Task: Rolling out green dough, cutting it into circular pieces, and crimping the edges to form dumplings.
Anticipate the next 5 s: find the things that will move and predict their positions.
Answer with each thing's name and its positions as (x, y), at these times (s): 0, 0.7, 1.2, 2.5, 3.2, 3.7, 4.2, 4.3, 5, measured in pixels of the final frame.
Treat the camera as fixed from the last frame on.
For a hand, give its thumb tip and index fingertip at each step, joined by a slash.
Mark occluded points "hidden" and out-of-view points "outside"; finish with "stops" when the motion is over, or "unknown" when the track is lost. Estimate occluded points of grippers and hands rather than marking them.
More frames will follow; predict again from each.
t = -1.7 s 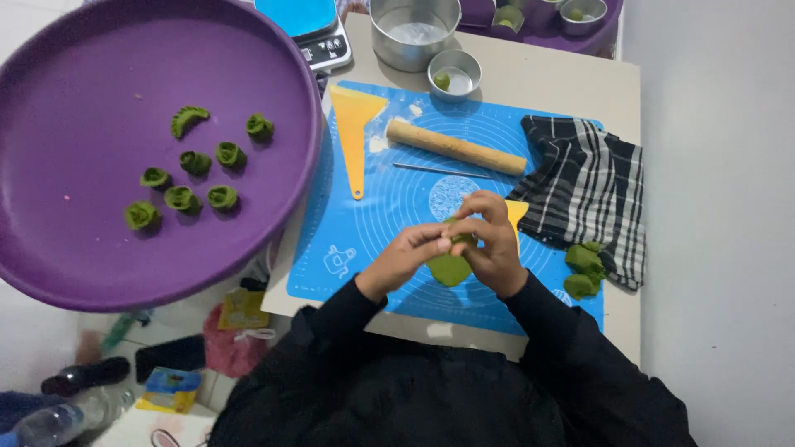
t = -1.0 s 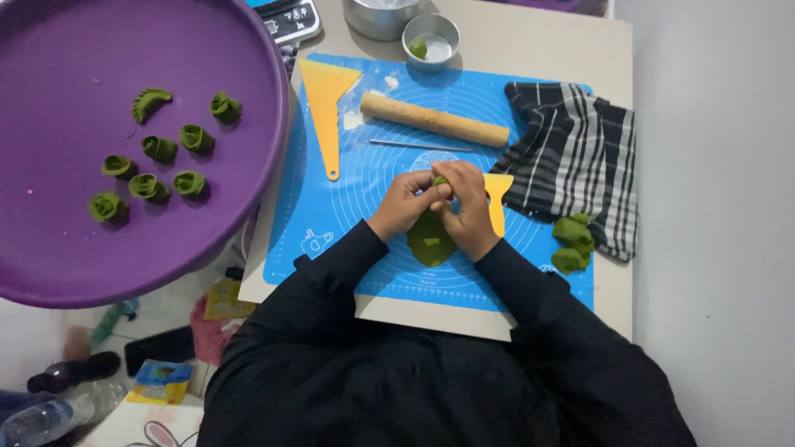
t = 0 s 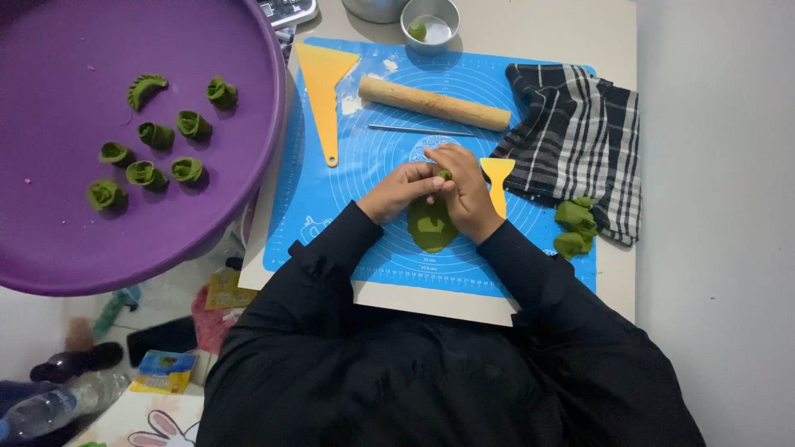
left hand: (443, 181)/(444, 186) (435, 164)/(445, 180) (446, 178)/(455, 173) (442, 176)/(452, 176) (435, 173)/(447, 176) (445, 182)/(457, 173) (437, 175)/(446, 165) (436, 178)/(449, 172) (445, 175)/(450, 184)
right hand: (443, 189)/(429, 147) (430, 193)/(430, 156) (444, 178)/(433, 154) (448, 175)/(435, 155) (429, 192)/(433, 161) (450, 175)/(435, 169) (438, 177)/(435, 154) stops

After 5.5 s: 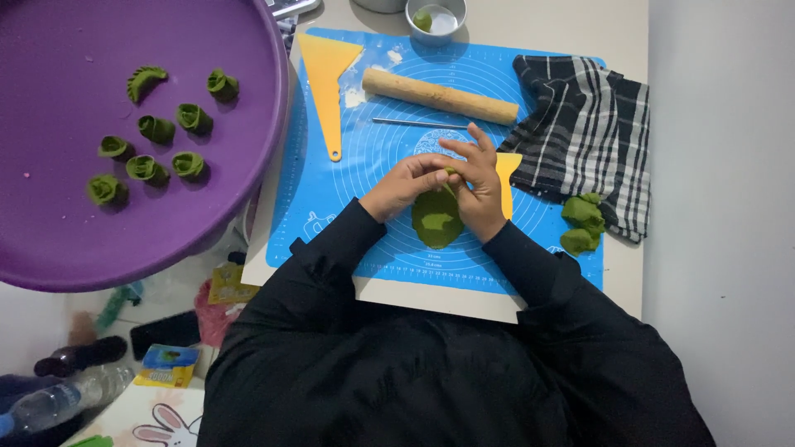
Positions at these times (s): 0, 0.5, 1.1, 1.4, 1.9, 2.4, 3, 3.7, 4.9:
left hand: (447, 174)/(456, 170) (444, 162)/(450, 167) (450, 173)/(462, 156) (452, 182)/(459, 155) (450, 162)/(453, 175) (445, 173)/(464, 169) (451, 178)/(455, 179) (444, 169)/(460, 176) (439, 158)/(453, 171)
right hand: (447, 182)/(431, 158) (427, 180)/(437, 146) (454, 170)/(447, 159) (455, 172)/(434, 145) (426, 189)/(434, 142) (460, 179)/(448, 170) (454, 182)/(431, 142) (452, 180)/(444, 165) (443, 176)/(441, 159)

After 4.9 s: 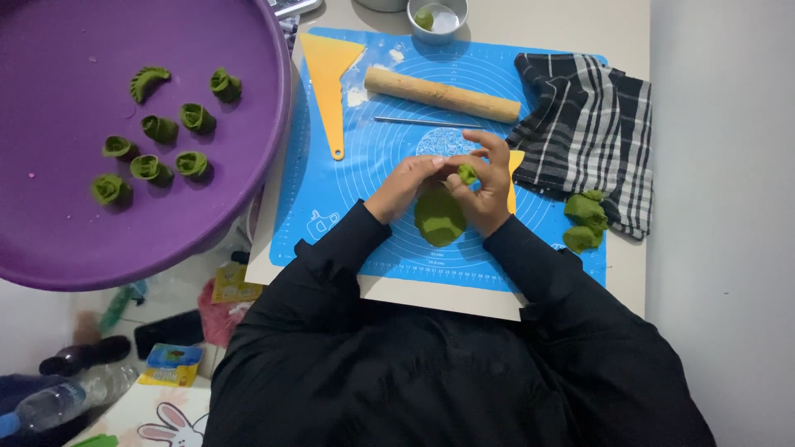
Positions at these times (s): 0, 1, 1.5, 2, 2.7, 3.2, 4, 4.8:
small green dough lump: (467, 174) (453, 165) (459, 172) (454, 175) (449, 158) (453, 164) (445, 167) (451, 161)
left hand: (441, 157)/(455, 170) (441, 158)/(448, 169) (443, 165)/(459, 165) (443, 169)/(459, 172) (446, 156)/(450, 150) (441, 158)/(454, 131) (448, 161)/(457, 158) (451, 175)/(460, 134)
right hand: (445, 175)/(443, 159) (433, 171)/(442, 151) (437, 178)/(442, 169) (440, 196)/(432, 151) (439, 168)/(444, 135) (442, 176)/(442, 155) (458, 162)/(435, 164) (456, 162)/(448, 177)

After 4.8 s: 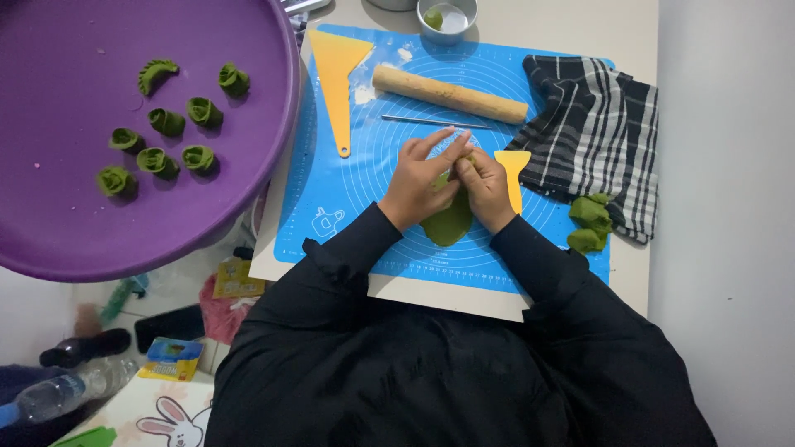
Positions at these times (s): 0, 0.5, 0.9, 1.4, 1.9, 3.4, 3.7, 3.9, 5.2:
left hand: (455, 175)/(465, 135) (456, 163)/(458, 149) (446, 151)/(451, 162) (461, 168)/(456, 146) (450, 158)/(454, 157) (454, 169)/(460, 145) (450, 161)/(451, 148) (451, 163)/(453, 154) (440, 149)/(443, 179)
right hand: (460, 163)/(452, 177) (476, 159)/(451, 167) (444, 166)/(452, 140) (464, 152)/(462, 158) (463, 157)/(459, 155) (456, 158)/(455, 151) (436, 175)/(447, 134) (442, 168)/(448, 138) (443, 169)/(447, 158)

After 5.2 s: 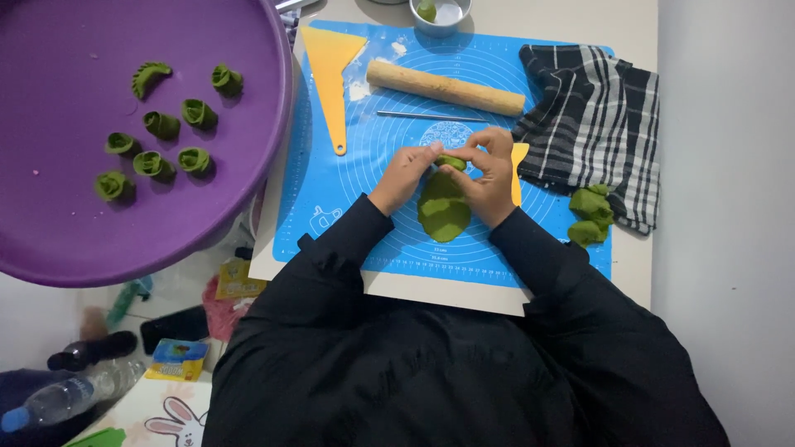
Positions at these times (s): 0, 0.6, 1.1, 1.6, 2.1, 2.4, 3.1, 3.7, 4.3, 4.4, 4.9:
small green dough lump: (452, 163) (441, 164) (457, 178) (445, 165) (447, 163) (455, 163) (449, 149) (450, 165) (451, 202) stops
left hand: (437, 144)/(441, 175) (452, 167)/(447, 180) (453, 174)/(443, 190) (457, 177)/(455, 177) (454, 168)/(455, 174) (445, 153)/(445, 167) (443, 153)/(445, 127) (447, 168)/(446, 144) (437, 204)/(436, 200) (436, 204)/(435, 200) (429, 207)/(432, 198)
right hand: (439, 164)/(444, 153) (442, 161)/(435, 144) (438, 168)/(435, 160) (442, 169)/(438, 154) (442, 163)/(440, 150) (437, 164)/(441, 149) (444, 166)/(456, 136) (452, 175)/(462, 161) (460, 209)/(457, 198) (458, 210)/(458, 198) (465, 208)/(468, 196)

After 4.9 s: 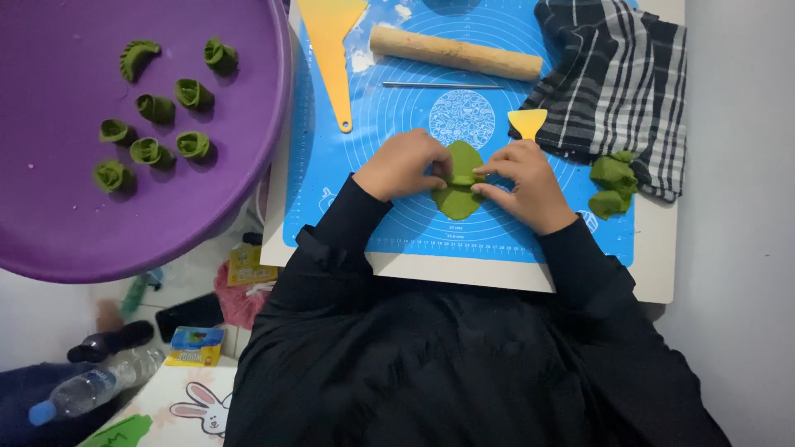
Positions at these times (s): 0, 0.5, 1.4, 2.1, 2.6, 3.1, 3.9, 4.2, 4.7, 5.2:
flat green dough wrapper: (458, 181) (458, 181) (454, 183) (453, 167) (453, 164) (453, 162) (463, 166) (460, 163) (454, 162) (454, 162)
left hand: (438, 185)/(441, 176) (444, 174)/(438, 173) (441, 149)/(441, 153) (448, 178)/(447, 172) (443, 159)/(440, 156) (438, 155)/(437, 153) (449, 165)/(462, 155) (439, 168)/(461, 126) (428, 208)/(433, 149) (453, 216)/(430, 165)
right hand: (476, 184)/(479, 172) (474, 179)/(474, 172) (448, 213)/(461, 208) (466, 167)/(464, 163) (466, 156)/(464, 149) (462, 151)/(464, 148) (497, 161)/(470, 148) (499, 167)/(468, 149) (525, 187)/(487, 151) (502, 201)/(470, 172)

